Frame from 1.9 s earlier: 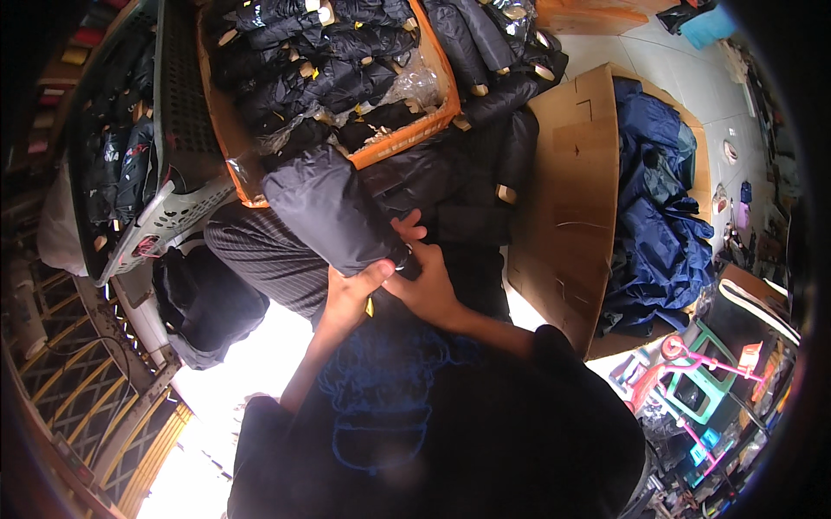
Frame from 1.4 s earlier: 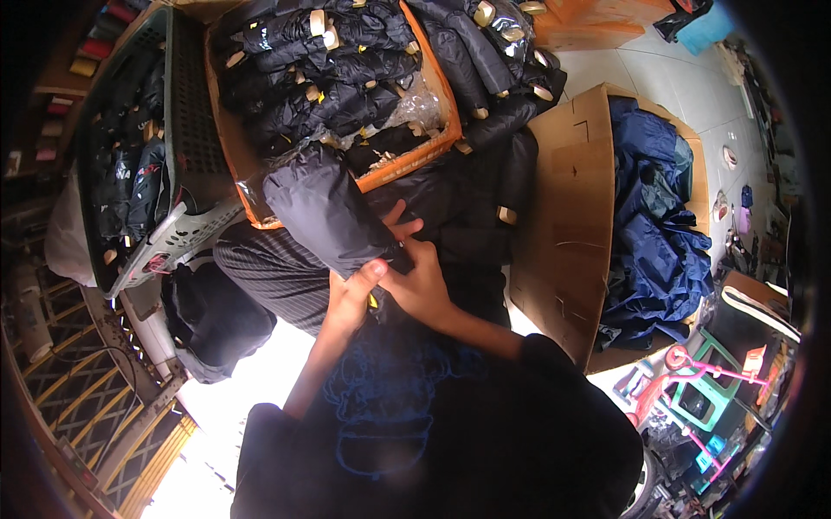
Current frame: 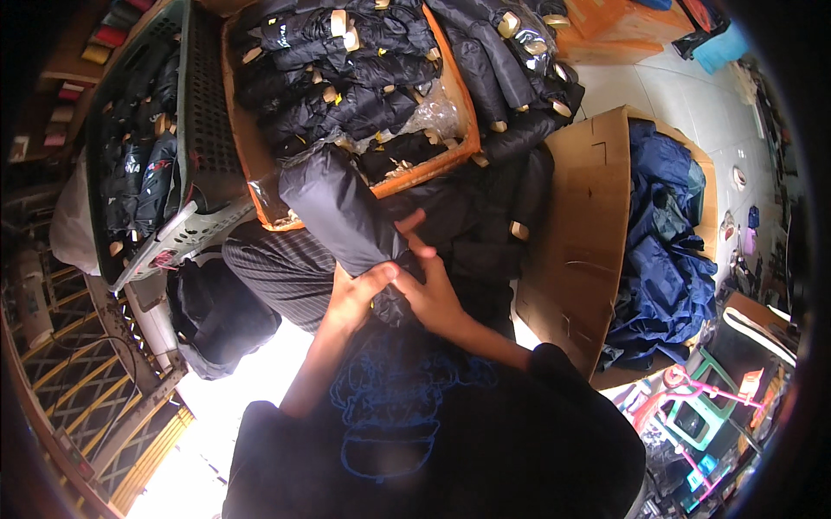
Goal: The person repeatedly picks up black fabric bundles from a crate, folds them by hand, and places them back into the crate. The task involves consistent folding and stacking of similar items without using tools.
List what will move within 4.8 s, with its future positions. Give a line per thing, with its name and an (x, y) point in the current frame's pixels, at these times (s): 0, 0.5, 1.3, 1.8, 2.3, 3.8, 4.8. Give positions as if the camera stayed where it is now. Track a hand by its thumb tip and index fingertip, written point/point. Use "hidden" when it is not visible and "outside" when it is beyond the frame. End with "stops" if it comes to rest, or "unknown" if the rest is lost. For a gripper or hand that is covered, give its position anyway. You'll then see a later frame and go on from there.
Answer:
black folded umbrella in sleeve: (348, 227) (347, 221) (382, 183) (395, 173) (394, 169) (390, 170) (351, 196)
left hand: (394, 269)/(401, 226) (332, 204)/(367, 196) (357, 190)/(341, 170) (385, 210)/(387, 194) (385, 198)/(390, 189) (389, 218)/(389, 212) (386, 236)/(389, 203)
right hand: (382, 272)/(382, 238) (377, 279)/(382, 225) (388, 247)/(396, 214) (392, 232)/(407, 220) (393, 231)/(412, 224) (398, 228)/(413, 219) (385, 247)/(388, 209)

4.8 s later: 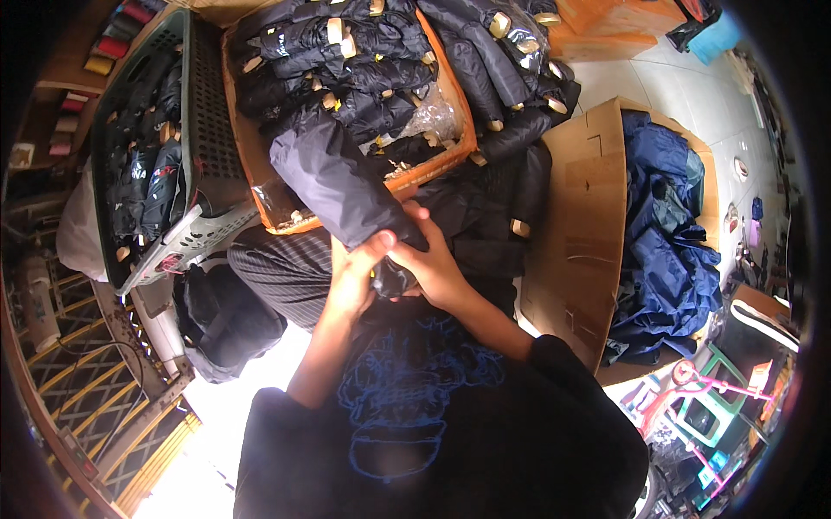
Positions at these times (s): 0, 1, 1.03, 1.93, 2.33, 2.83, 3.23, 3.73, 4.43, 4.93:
black folded umbrella in sleeve: (348, 197) (335, 190) (338, 190) (321, 187) (310, 189) (336, 206) (343, 190) (345, 190) (324, 192) (340, 187)
left hand: (382, 234)/(386, 203) (393, 234)/(395, 204) (393, 234)/(394, 204) (386, 225)/(376, 186) (370, 223)/(350, 176) (403, 255)/(396, 217) (324, 210)/(366, 185) (327, 199)/(362, 186) (317, 190)/(330, 172) (301, 199)/(343, 174)
right hand: (382, 245)/(385, 209) (372, 262)/(378, 208) (371, 262)/(377, 208) (355, 258)/(377, 192) (366, 286)/(376, 229) (376, 291)/(385, 227) (400, 244)/(396, 236) (397, 234)/(395, 227) (360, 237)/(365, 206) (371, 236)/(376, 194)

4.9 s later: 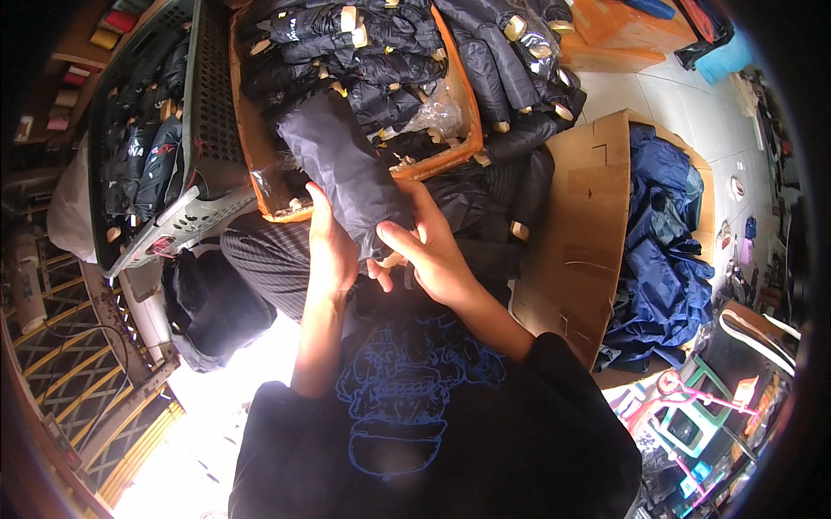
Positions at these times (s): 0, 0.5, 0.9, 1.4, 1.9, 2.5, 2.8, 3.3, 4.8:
black folded umbrella in sleeve: (348, 175) (381, 163) (389, 158) (388, 160) (391, 170) (393, 168) (391, 168) (380, 177) (356, 191)
left hand: (307, 184)/(350, 162) (375, 225)/(377, 211) (374, 209)/(377, 198) (377, 195)/(374, 183) (380, 204)/(381, 186) (389, 209)/(392, 190) (394, 207)/(389, 198) (378, 217)/(372, 208) (353, 178)/(367, 170)
right hand: (378, 227)/(384, 185) (383, 229)/(409, 188) (392, 225)/(415, 180) (399, 216)/(414, 172) (402, 217)/(418, 181) (405, 208)/(419, 169) (407, 209)/(418, 174) (416, 205)/(408, 195) (390, 234)/(389, 197)

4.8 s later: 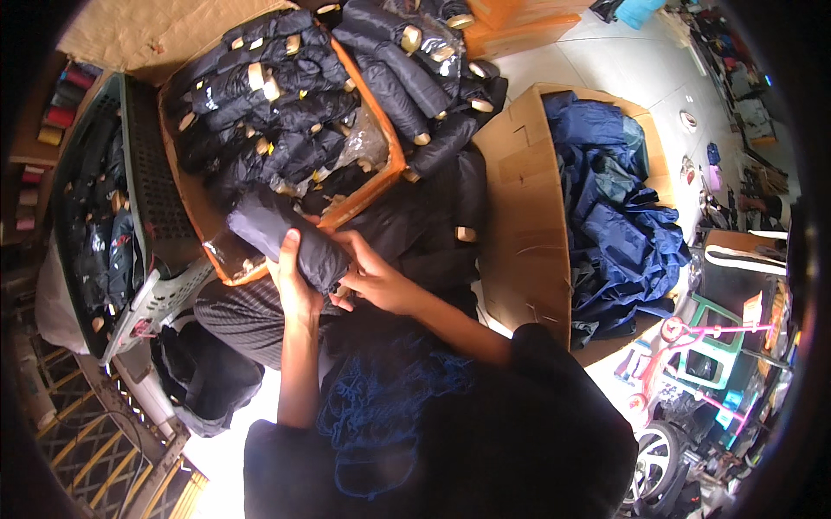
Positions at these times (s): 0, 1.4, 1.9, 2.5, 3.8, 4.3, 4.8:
black folded umbrella in sleeve: (292, 243) (463, 115) stops
black fabric umbrella sleeve: hidden (350, 251) (306, 285) (293, 276) (203, 291) (208, 290) (200, 281)
black folded umbrella with yellow tag: (340, 186) (340, 186) (340, 186) (340, 186) (335, 184) (337, 180) (307, 134)
left hand: (286, 232)/(301, 219) (344, 273)/(336, 247) (275, 281)/(275, 274) (252, 286)/(248, 280) (218, 306)/(209, 298) stops
right hand: (336, 273)/(327, 238) (365, 220)/(366, 196) (311, 269)/(320, 258) (305, 251)/(316, 244) (345, 201)/(324, 175) (336, 191)/(315, 171) (293, 141)/(297, 114)

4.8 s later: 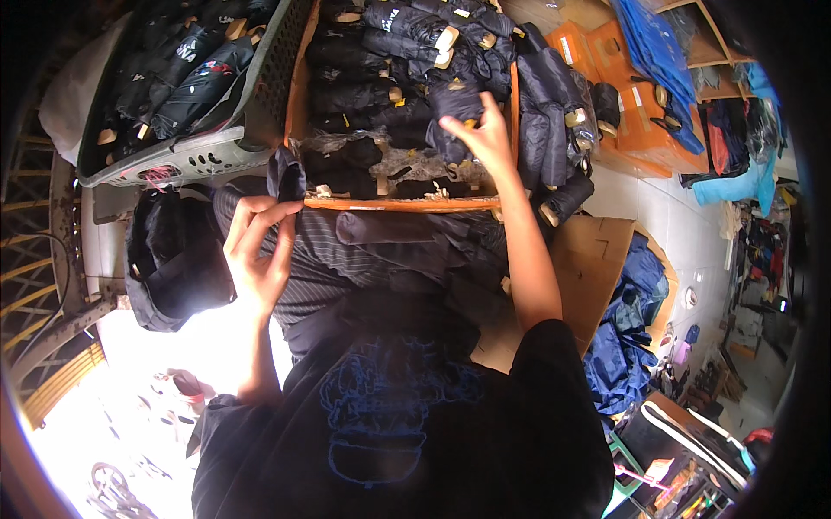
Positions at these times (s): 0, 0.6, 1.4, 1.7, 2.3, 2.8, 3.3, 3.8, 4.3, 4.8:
black fabric umbrella sleeve: (287, 175) (359, 212) (369, 198) (374, 198) (382, 201) (384, 203) (390, 199) (389, 203) (388, 205) (399, 204)
black folded umbrella with yellow tag: (454, 121) (407, 242) (407, 259) (412, 261) (416, 265) (421, 265) (446, 264) (432, 279) (429, 279) (422, 274)
left hand: (288, 220)/(294, 204) (352, 214)/(360, 196) (352, 214)/(340, 210) (353, 223)/(342, 224) (364, 218)/(358, 213) (358, 222)/(349, 220) (375, 230)/(366, 228) (396, 244)/(383, 249) (395, 257)/(391, 252) (383, 235)/(394, 235)
right hand: (445, 118)/(457, 97) (415, 241)/(385, 189) (403, 264)/(392, 207) (409, 267)/(399, 213) (415, 269)/(403, 218) (420, 269)/(408, 217) (446, 263)/(449, 219) (430, 253)/(435, 241) (421, 262)/(428, 237) (414, 273)/(435, 229)

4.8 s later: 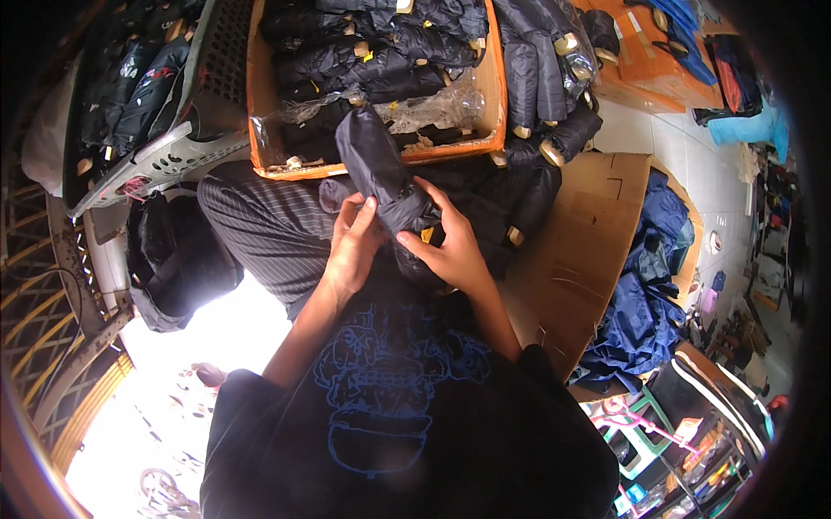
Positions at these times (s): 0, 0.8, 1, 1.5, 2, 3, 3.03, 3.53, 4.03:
black fabric umbrella sleeve: (377, 162) (387, 174) (395, 173) (400, 168) (408, 169) (423, 180) (426, 183) (437, 185) (385, 195)
black folded umbrella with yellow tag: (413, 234) (413, 248) (418, 250) (416, 250) (417, 251) (422, 259) (423, 259) (434, 262) (391, 267)
left hand: (364, 197)/(379, 196) (387, 218)/(399, 218) (396, 218)/(404, 216) (396, 213)/(404, 204) (398, 209)/(405, 200) (422, 241)/(418, 222) (424, 243)/(420, 224) (409, 229)/(410, 215) (408, 264)/(412, 243)
right hand: (401, 234)/(419, 183) (435, 212)/(429, 213) (427, 212)/(426, 207) (419, 217)/(431, 216) (434, 210)/(436, 220) (430, 248)/(436, 220) (432, 248)/(438, 220) (444, 251)/(433, 220) (398, 270)/(402, 247)

